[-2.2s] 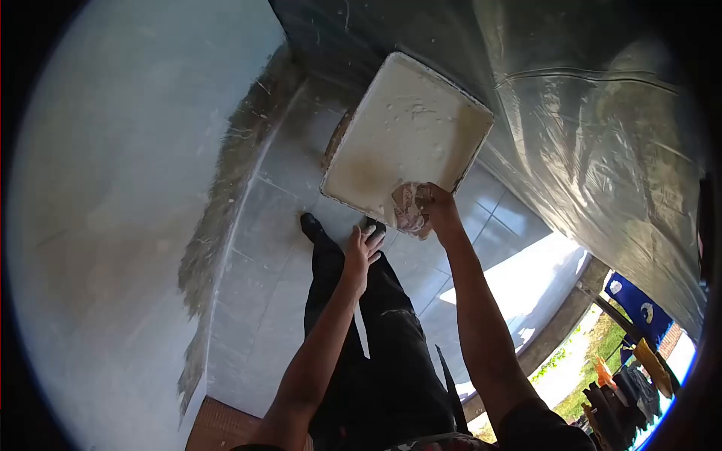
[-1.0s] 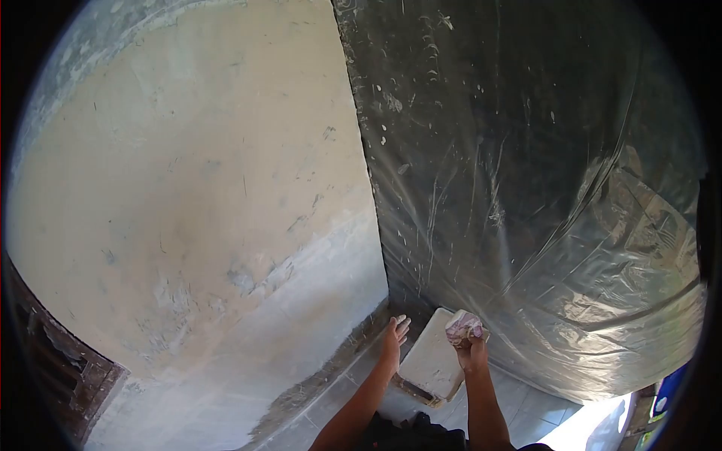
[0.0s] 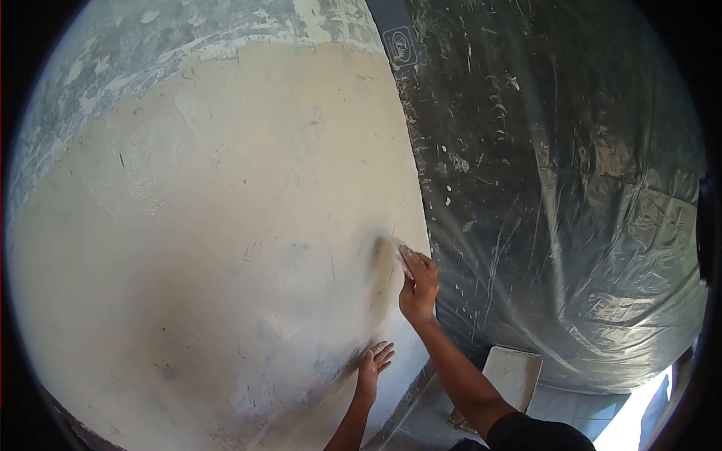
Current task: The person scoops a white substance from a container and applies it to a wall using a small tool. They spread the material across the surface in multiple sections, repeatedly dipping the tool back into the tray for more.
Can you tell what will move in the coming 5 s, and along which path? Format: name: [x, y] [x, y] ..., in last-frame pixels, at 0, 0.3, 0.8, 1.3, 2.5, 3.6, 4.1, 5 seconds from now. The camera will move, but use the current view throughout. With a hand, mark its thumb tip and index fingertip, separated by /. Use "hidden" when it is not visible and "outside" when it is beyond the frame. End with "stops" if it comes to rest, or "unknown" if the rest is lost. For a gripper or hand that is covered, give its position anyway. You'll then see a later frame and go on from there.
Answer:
small plaster-covered scraper: [404, 258] [394, 228] [389, 232] [401, 256] [365, 326] [349, 347] [355, 314] [418, 200]
left hand: [368, 350]/[385, 344] [367, 350]/[381, 343] [368, 358]/[376, 353] [365, 372]/[369, 363] [353, 395]/[362, 386] [357, 386]/[358, 379] [367, 385]/[370, 376] [362, 379]/[364, 372]
right hand: [410, 274]/[403, 252] [398, 248]/[396, 225] [394, 256]/[392, 229] [400, 274]/[403, 251] [364, 342]/[366, 321] [369, 354]/[358, 339] [367, 337]/[355, 321] [415, 222]/[417, 199]

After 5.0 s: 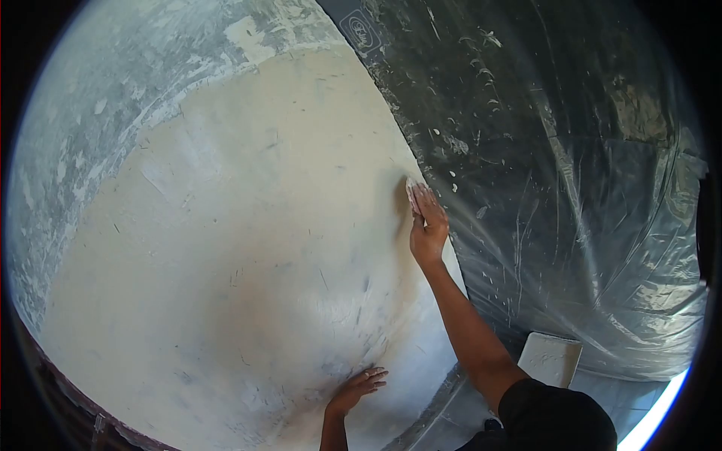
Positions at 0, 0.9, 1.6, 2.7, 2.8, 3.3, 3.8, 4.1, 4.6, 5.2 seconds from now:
small plaster-covered scraper: [413, 195] [380, 330] [423, 250] [443, 352] [439, 349] [430, 314] [380, 342] [385, 303] [421, 258] [428, 275]
left hand: [374, 379]/[380, 371] [373, 386]/[381, 379] [374, 386]/[383, 379] [360, 427]/[373, 415] [361, 425]/[374, 414] [386, 404]/[397, 393] [375, 391]/[383, 386] [373, 395]/[379, 388] [362, 406]/[372, 403] [349, 426]/[360, 422]
right hand: [414, 218]/[411, 194] [396, 345]/[388, 334] [422, 274]/[423, 253] [446, 351]/[443, 353] [439, 348]/[437, 354] [437, 320]/[433, 310] [399, 352]/[390, 336] [392, 323]/[386, 304] [425, 272]/[425, 253] [421, 287]/[428, 269]

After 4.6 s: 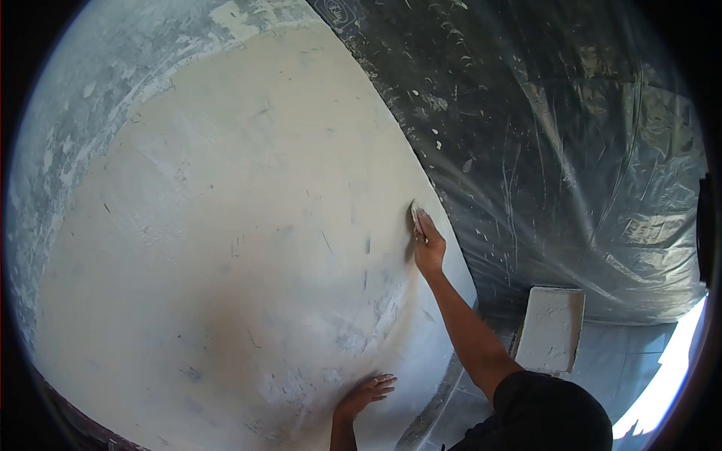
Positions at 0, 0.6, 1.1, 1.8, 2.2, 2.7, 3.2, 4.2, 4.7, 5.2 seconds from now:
small plaster-covered scraper: [416, 218] [425, 235] [498, 367] [555, 340] [549, 347] [557, 352] [566, 337] [577, 307] [574, 300] [571, 299]
left hand: [382, 380]/[391, 377] [372, 405]/[382, 399] [451, 404]/[458, 402] [528, 365]/[532, 372] [528, 363]/[532, 371] [529, 365]/[529, 374] [532, 358]/[529, 366] [525, 328]/[527, 327] [519, 320]/[523, 317] [518, 317]/[521, 314]
right hand: [422, 231]/[419, 212] [420, 247]/[424, 229] [503, 369]/[503, 366] [560, 341]/[556, 337] [555, 348]/[550, 346] [563, 346]/[561, 345] [574, 333]/[569, 330] [585, 311]/[577, 299] [581, 304]/[575, 291] [579, 302]/[573, 288]

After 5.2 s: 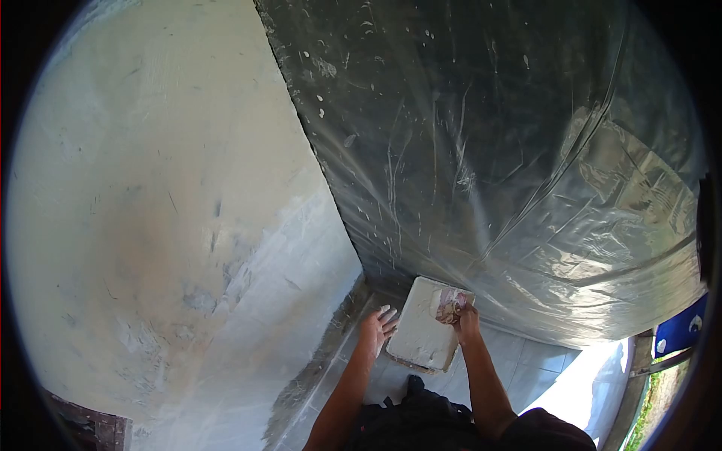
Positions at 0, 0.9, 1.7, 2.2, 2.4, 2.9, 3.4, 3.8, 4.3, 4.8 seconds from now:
small plaster-covered scraper: [448, 306] [445, 305] [291, 181] [284, 203] [283, 220] [307, 203] [313, 168] [286, 194] [292, 145] [260, 219]
left hand: [380, 309]/[388, 306] [384, 307]/[392, 303] [273, 292]/[285, 287] stops
right hand: [456, 311]/[453, 294] [453, 310]/[449, 296] [296, 195]/[296, 179] [286, 220]/[287, 201] [289, 239]/[289, 219] [311, 220]/[311, 200] [309, 191]/[312, 166] [290, 210]/[289, 188] [297, 171]/[299, 147] [278, 232]/[270, 212]

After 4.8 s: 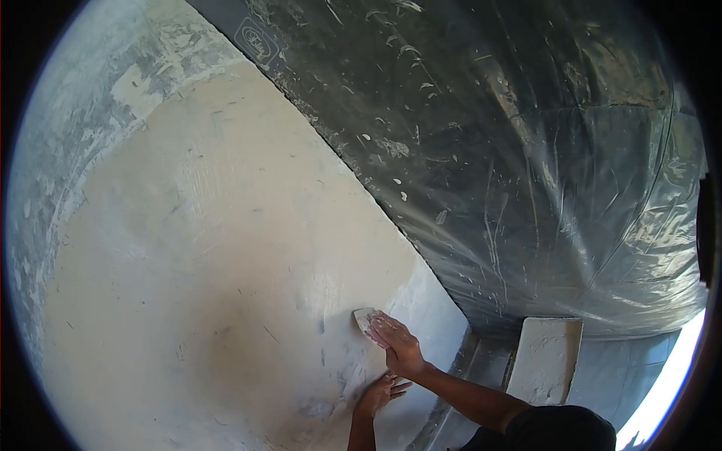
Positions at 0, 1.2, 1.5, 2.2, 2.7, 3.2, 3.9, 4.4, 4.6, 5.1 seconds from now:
small plaster-covered scraper: [368, 324] [385, 265] [404, 250] [380, 341] [370, 360] [381, 370] [416, 261] [406, 268] [382, 366] [401, 347]
left hand: [392, 378]/[402, 369] [381, 387]/[393, 377] [380, 386]/[392, 377] [378, 390]/[389, 380] [373, 406]/[383, 396] [361, 427]/[376, 410] [365, 416]/[377, 398] [360, 421]/[377, 409] stops
right hand: [389, 331]/[377, 316] [393, 289]/[389, 263] [410, 274]/[407, 251] [395, 354]/[387, 337] [384, 375]/[376, 361] [394, 384]/[384, 374] [424, 281]/[420, 258] [417, 283]/[410, 264] [389, 378]/[383, 367] [410, 358]/[402, 348]

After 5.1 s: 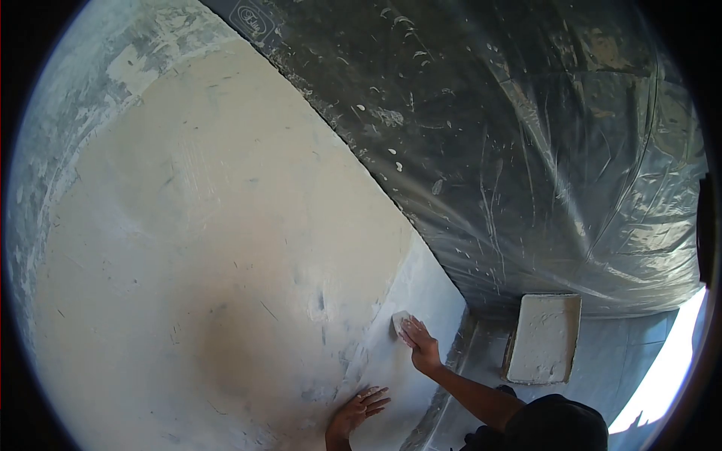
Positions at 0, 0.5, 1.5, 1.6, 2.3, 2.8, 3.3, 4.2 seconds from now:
small plaster-covered scraper: [402, 325] [404, 331] [388, 347] [385, 373] [399, 285] [393, 318] [395, 335] [551, 364]
right hand: [412, 336]/[403, 325] [419, 343]/[407, 329] [391, 358]/[388, 349] [400, 382]/[388, 376] [406, 305]/[403, 281] [401, 342]/[396, 316] [410, 352]/[400, 334] [556, 364]/[557, 360]

